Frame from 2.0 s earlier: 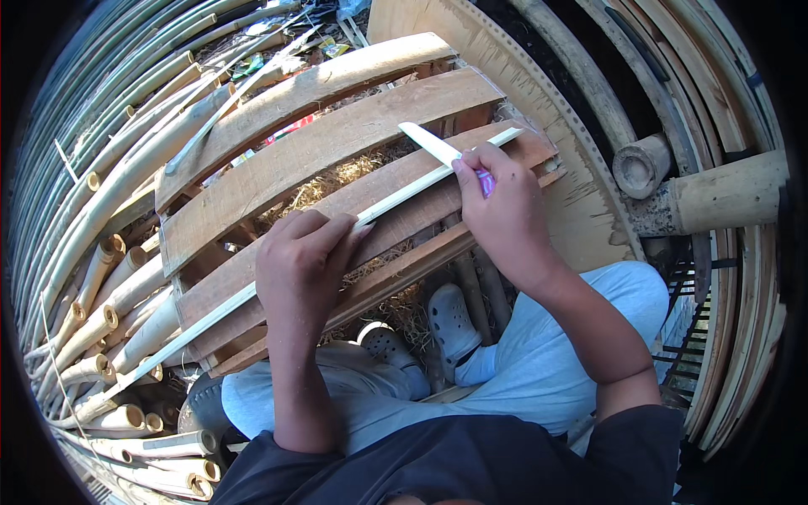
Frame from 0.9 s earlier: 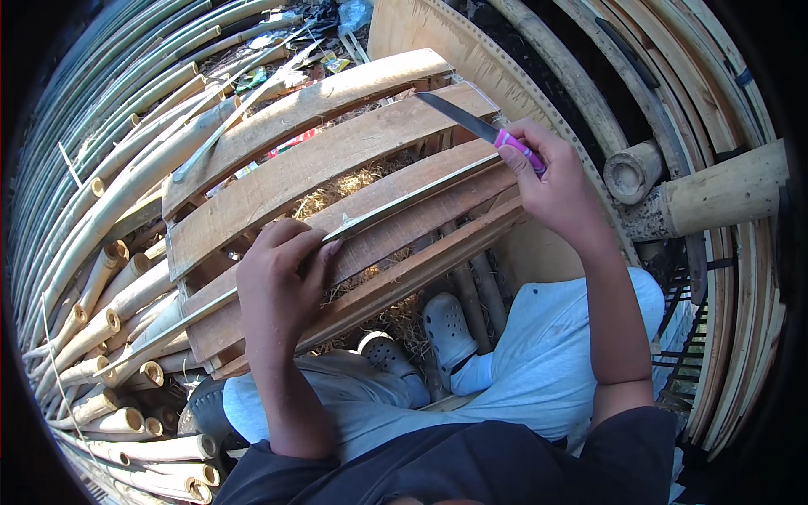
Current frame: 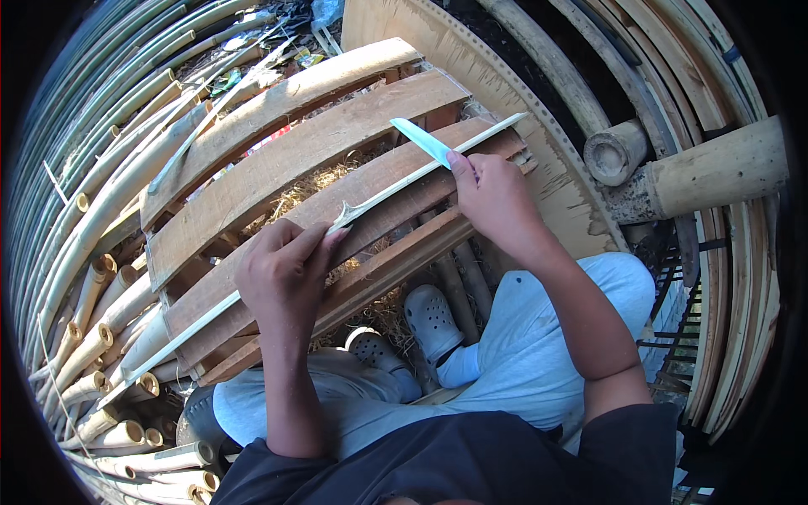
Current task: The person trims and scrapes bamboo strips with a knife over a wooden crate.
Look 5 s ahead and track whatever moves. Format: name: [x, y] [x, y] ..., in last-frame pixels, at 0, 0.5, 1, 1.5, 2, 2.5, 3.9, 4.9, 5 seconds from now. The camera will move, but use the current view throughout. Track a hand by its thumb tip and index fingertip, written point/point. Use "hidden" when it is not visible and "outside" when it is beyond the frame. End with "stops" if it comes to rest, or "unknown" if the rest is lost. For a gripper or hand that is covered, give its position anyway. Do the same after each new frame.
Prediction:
knife with pink patterned handle: [439, 153] [427, 156] [432, 147] [429, 147] [431, 142] [413, 159] [408, 171] [427, 165] [397, 203]
right hand: [453, 155]/[464, 185] [439, 156]/[449, 186] [432, 155]/[448, 186] [433, 157]/[451, 188] [438, 148]/[453, 180] [429, 157]/[443, 192] [422, 173]/[435, 199] [437, 174]/[463, 215] [409, 213]/[441, 247]

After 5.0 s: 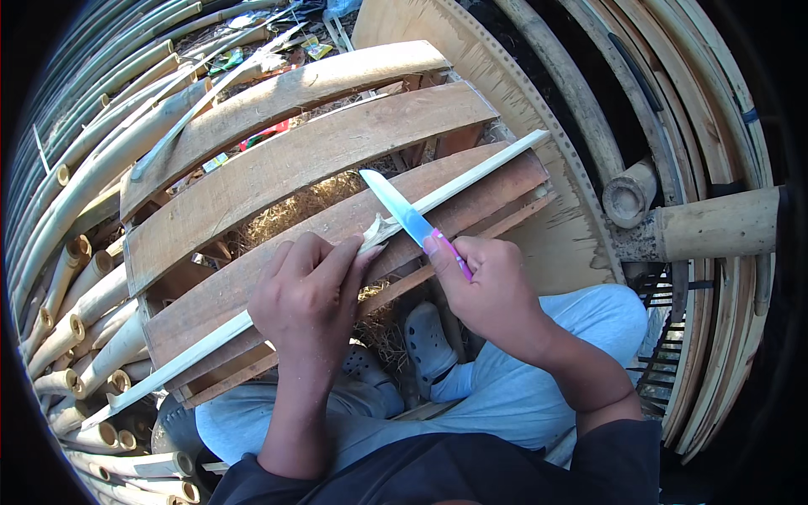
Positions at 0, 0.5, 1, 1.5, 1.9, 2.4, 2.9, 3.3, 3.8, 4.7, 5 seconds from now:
knife with pink patterned handle: [415, 226] [429, 212] [442, 179] [455, 167] [397, 217] [393, 216] [387, 218] [383, 213] [417, 159] [401, 177] [425, 162]
long thin bamboo strip: [326, 264] [319, 267] [313, 266] [315, 263] [315, 265] [316, 263] [315, 266] [312, 266] [306, 271] [302, 268] [300, 260]
left hand: [366, 253]/[353, 243] [363, 249]/[343, 246] [354, 249]/[336, 247] [357, 246]/[336, 248] [357, 245]/[336, 245] [360, 243]/[339, 243] [358, 245]/[338, 243] [356, 245]/[337, 243] [357, 252]/[340, 244] [342, 232]/[331, 223] [308, 263]/[301, 251]
right hand: [432, 240]/[456, 275] [436, 233]/[456, 262] [458, 185]/[470, 225] [449, 191]/[462, 232] [409, 232]/[425, 268] [405, 231]/[420, 267] [403, 233]/[419, 268] [395, 232]/[415, 270] [396, 208]/[429, 210] [401, 227]/[421, 206] [423, 209]/[439, 176]

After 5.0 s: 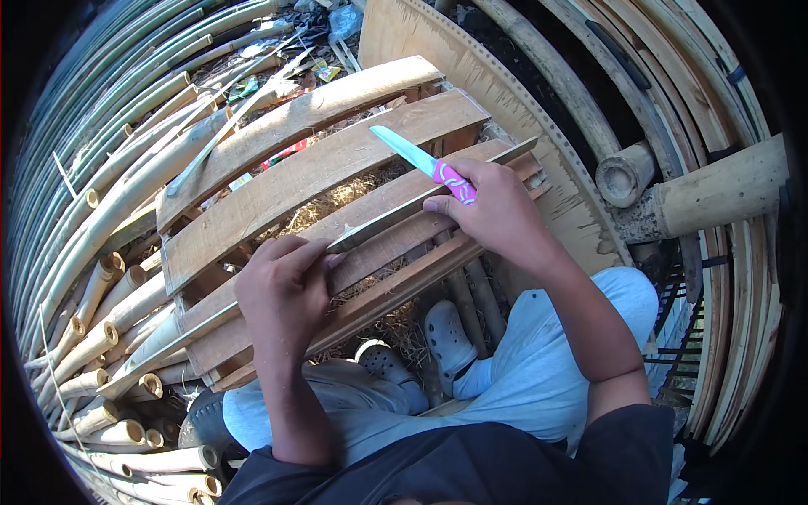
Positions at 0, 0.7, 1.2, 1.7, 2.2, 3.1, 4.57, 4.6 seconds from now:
knife with pink patterned handle: [427, 164] [468, 113] [551, 122] [517, 161] [523, 155] [524, 152] [483, 177] [498, 166]
long thin bamboo strip: [322, 252] [342, 228] [331, 251] [340, 257] [347, 252] stops
left hand: [329, 254]/[323, 245] [377, 235]/[369, 218] [364, 241]/[362, 230] [359, 254]/[358, 239] [359, 255]/[358, 239] [364, 252]/[361, 238] [363, 253]/[367, 234] [363, 252]/[367, 233]
right hand: [427, 205]/[442, 176] [469, 150]/[492, 147] [538, 155]/[543, 165] [529, 163]/[532, 167] [529, 163]/[530, 168] [527, 161]/[529, 170] [497, 179]/[500, 185] [502, 173]/[504, 178]

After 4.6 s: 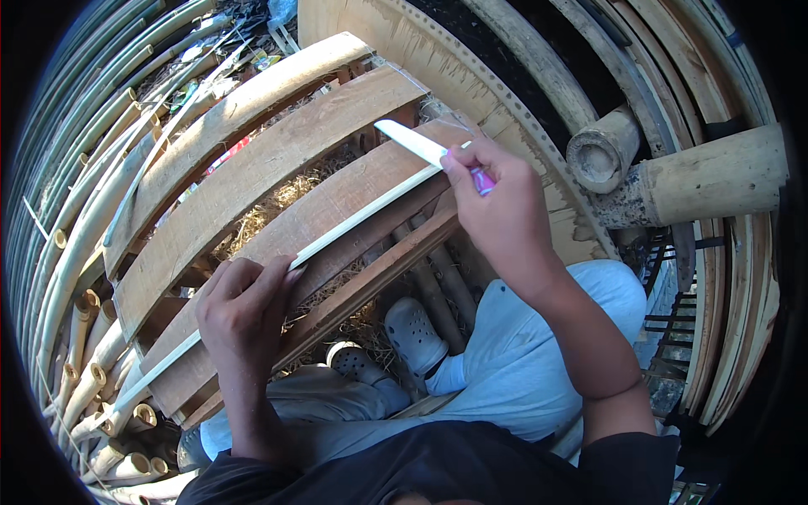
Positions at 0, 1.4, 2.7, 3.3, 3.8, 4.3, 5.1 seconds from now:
knife with pink patterned handle: [437, 155] [449, 130] [444, 126] [457, 134] [458, 134] [435, 128] [452, 127]
left hand: [288, 279]/[286, 260] [286, 266]/[276, 255] [288, 264]/[274, 259] [282, 267]/[269, 258] stops
right hand: [442, 164]/[447, 168] [459, 141]/[464, 145] [454, 133]/[461, 140] [458, 148]/[467, 156] [466, 138]/[467, 151] [442, 137]/[449, 148] [465, 130]/[470, 137]

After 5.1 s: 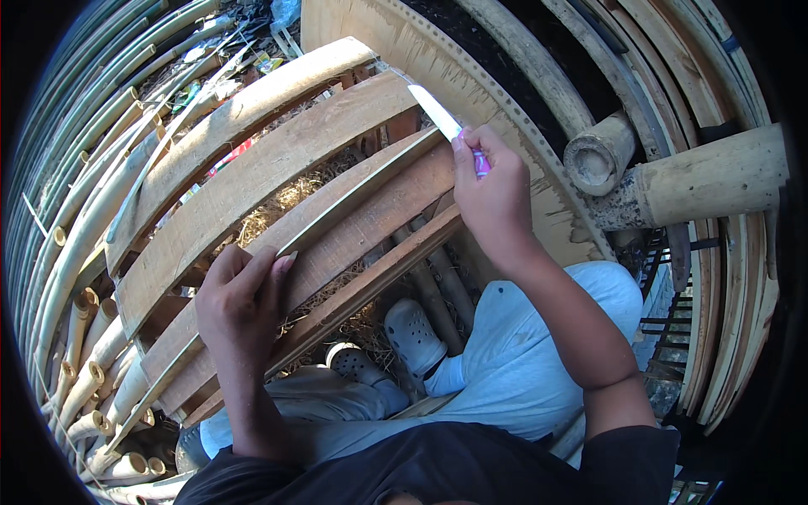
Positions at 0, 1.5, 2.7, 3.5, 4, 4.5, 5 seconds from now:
knife with pink patterned handle: [452, 130] [433, 131] [371, 180] [368, 195] [392, 156] [369, 176] [425, 119]
long thin bamboo strip: [269, 266] [269, 264] [271, 266] [273, 270] [272, 267] [271, 269] [279, 236]
left hand: [286, 262]/[272, 255] [290, 259]/[275, 254] [293, 259]/[278, 256] [293, 265]/[278, 252] [292, 259]/[279, 250] [294, 261]/[280, 252] [280, 246]/[264, 222]
right hand: [464, 133]/[469, 140] [443, 138]/[448, 145] [389, 185]/[395, 190] [385, 197]/[394, 200] [372, 202]/[382, 207] [389, 180]/[402, 171] [448, 132]/[446, 120]

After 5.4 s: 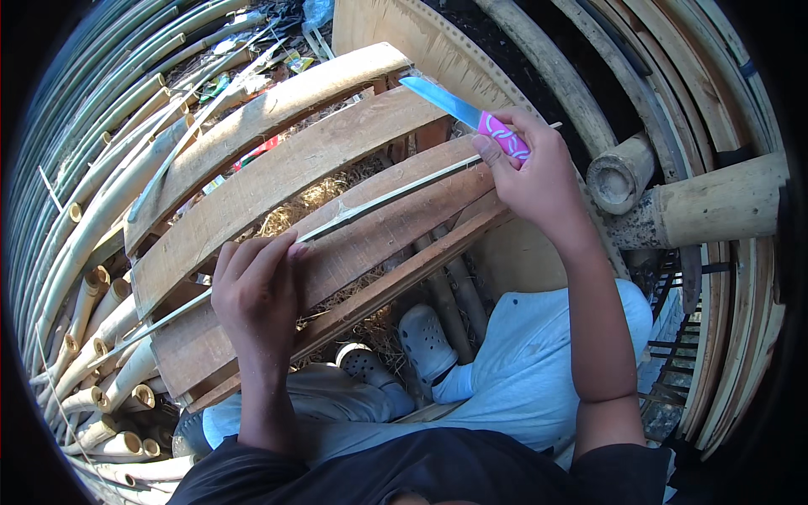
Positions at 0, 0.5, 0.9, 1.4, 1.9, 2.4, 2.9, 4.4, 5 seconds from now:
knife with pink patterned handle: [470, 116] [463, 124] [462, 128] [467, 124] [436, 148] [399, 184] [458, 138] [413, 173] [419, 164]
long thin bamboo strip: [312, 234] [299, 244] stops
left hand: [296, 249]/[288, 237] [301, 247]/[291, 234] [302, 250]/[290, 236] [306, 250]/[295, 237] stops
right hand: [478, 143]/[490, 122] [468, 144]/[481, 130] [479, 132]/[484, 140] [473, 131]/[479, 142] [445, 155]/[456, 161] [410, 194]/[422, 198] [467, 145]/[477, 155] [424, 185]/[433, 194] [444, 163]/[454, 170]

